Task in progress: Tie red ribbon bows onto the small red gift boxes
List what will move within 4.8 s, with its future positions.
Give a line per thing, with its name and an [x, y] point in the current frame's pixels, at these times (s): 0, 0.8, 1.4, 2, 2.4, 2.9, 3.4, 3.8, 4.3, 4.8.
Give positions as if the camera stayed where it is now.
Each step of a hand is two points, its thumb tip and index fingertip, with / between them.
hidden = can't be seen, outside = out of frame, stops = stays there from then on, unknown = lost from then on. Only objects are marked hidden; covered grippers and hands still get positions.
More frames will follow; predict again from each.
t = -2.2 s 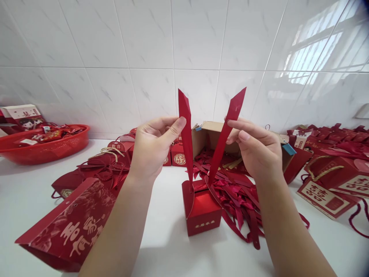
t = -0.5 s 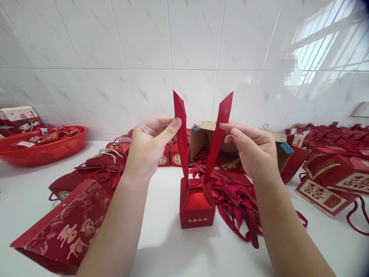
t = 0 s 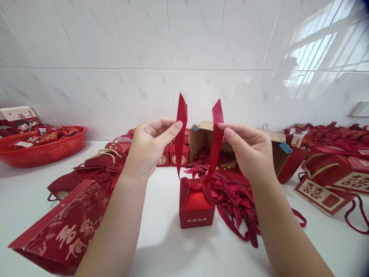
wide red satin ribbon: [195, 173] [196, 155] [193, 156] [190, 156] [197, 151] [197, 183] [198, 186] [198, 191] [199, 197] [203, 190]
left hand: [184, 125]/[182, 125] [205, 150]/[205, 153] [201, 147]/[200, 143] [198, 139]/[198, 139] [187, 137]/[185, 136] [136, 180]/[150, 173] [178, 190]/[177, 182] [185, 195]/[177, 196] [185, 200]/[165, 203] [196, 191]/[196, 184]
right hand: [226, 132]/[220, 126] [206, 148]/[197, 139] [207, 149]/[198, 148] [209, 155]/[193, 154] [223, 152]/[212, 152] [258, 178]/[253, 179] [225, 190]/[219, 183] [210, 189]/[215, 190] [217, 198]/[220, 194] [221, 195]/[212, 187]

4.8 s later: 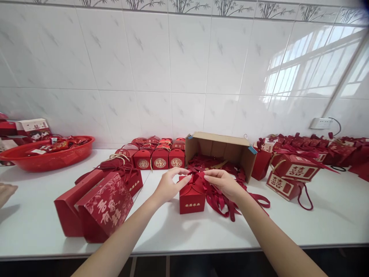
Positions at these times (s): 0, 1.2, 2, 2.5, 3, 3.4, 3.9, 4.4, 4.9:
small red gift box with gold emblem: [192, 196] [192, 196] [192, 196] [191, 202] [191, 201] [192, 201] [193, 201] [194, 204] [190, 208]
wide red satin ribbon: [195, 177] [188, 178] [192, 175] [190, 178] [188, 178] [189, 179] [189, 182] [192, 183] [194, 190]
left hand: [190, 177]/[190, 174] [187, 174]/[181, 184] [192, 176]/[190, 174] [191, 182]/[188, 179] [190, 182]/[187, 182] [187, 182]/[186, 183] [189, 182]/[187, 183] [192, 181]/[191, 178] [191, 185]/[191, 187]
right hand: [205, 177]/[201, 175] [192, 178]/[188, 177] [192, 174]/[195, 184] [191, 177]/[192, 180] [192, 177]/[192, 176] [189, 183]/[186, 180] [193, 184]/[190, 184] [191, 187]/[191, 192] [197, 190]/[191, 189]

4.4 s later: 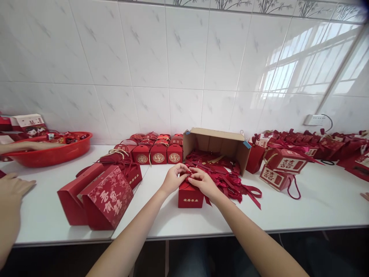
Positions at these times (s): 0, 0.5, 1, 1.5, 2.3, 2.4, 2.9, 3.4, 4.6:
small red gift box with gold emblem: [190, 195] [187, 198] [188, 200] [188, 201] [189, 200] [189, 199] [189, 201] stops
wide red satin ribbon: [189, 175] [191, 181] [193, 183] [191, 182] [191, 180] [191, 180] [191, 181] [192, 180] [194, 182]
left hand: [189, 173]/[187, 171] [187, 177]/[188, 179] [189, 178]/[188, 180] [187, 179]/[188, 179] [184, 176]/[185, 177] [185, 176]/[184, 178] [187, 181]/[182, 182] [190, 175]/[185, 181] [195, 184]/[190, 185]
right hand: [187, 178]/[188, 184] [193, 181]/[188, 180] [202, 183]/[203, 187] [196, 183]/[188, 176] [202, 185]/[186, 188] [202, 185]/[186, 188] [197, 182]/[193, 174] [197, 176]/[195, 175] [201, 177]/[206, 177]

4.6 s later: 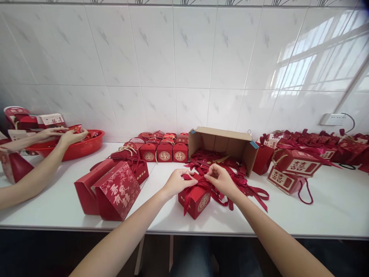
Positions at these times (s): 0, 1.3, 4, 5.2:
small red gift box with gold emblem: [194, 199] [195, 199] [310, 140] [310, 140]
wide red satin ribbon: [199, 180] [199, 178] [316, 125] [315, 122]
left hand: [199, 181]/[195, 182] [200, 179]/[194, 181] [181, 174]/[179, 172] [180, 174]/[179, 172]
right hand: [205, 175]/[211, 175] [203, 173]/[203, 173] [302, 143]/[346, 131] [296, 147]/[367, 135]

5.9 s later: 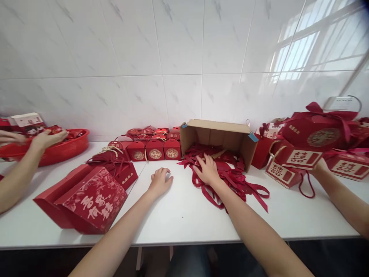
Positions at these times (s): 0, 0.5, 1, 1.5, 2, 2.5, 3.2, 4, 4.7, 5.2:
red floral gift box with lettering: [95, 199] [95, 199] [112, 196] [174, 161] [180, 154] stops
narrow red ribbon: hidden hidden hidden hidden [213, 165] [212, 164] [199, 178] [202, 181] [198, 180] [194, 175]
left hand: [173, 176]/[170, 172] [122, 192]/[108, 181] [106, 196]/[95, 200] [169, 153]/[168, 151] [175, 154]/[171, 152] [180, 159]/[173, 154] [197, 171]/[200, 176] [198, 171]/[196, 174] [196, 168]/[195, 169] [176, 155]/[162, 139]
right hand: [195, 166]/[197, 157] [198, 170]/[196, 169] [217, 159]/[214, 160] [219, 165]/[211, 159] [214, 163]/[207, 162] [211, 155]/[212, 153] [200, 177]/[202, 172] [199, 173]/[201, 168] [197, 169]/[198, 169] [198, 165]/[200, 166]

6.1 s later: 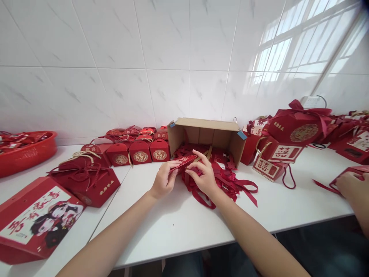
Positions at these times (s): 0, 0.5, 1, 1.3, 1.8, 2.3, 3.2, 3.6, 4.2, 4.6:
narrow red ribbon: [188, 172] [187, 173] [187, 173] [188, 174] [187, 173] [188, 176] [188, 174] [182, 173] [179, 173] [175, 169]
left hand: [176, 170]/[180, 165] [178, 171]/[182, 167] [179, 173]/[183, 169] [179, 174]/[183, 170] [187, 177]/[177, 165] [186, 173]/[176, 165] [177, 173]/[169, 163] unknown

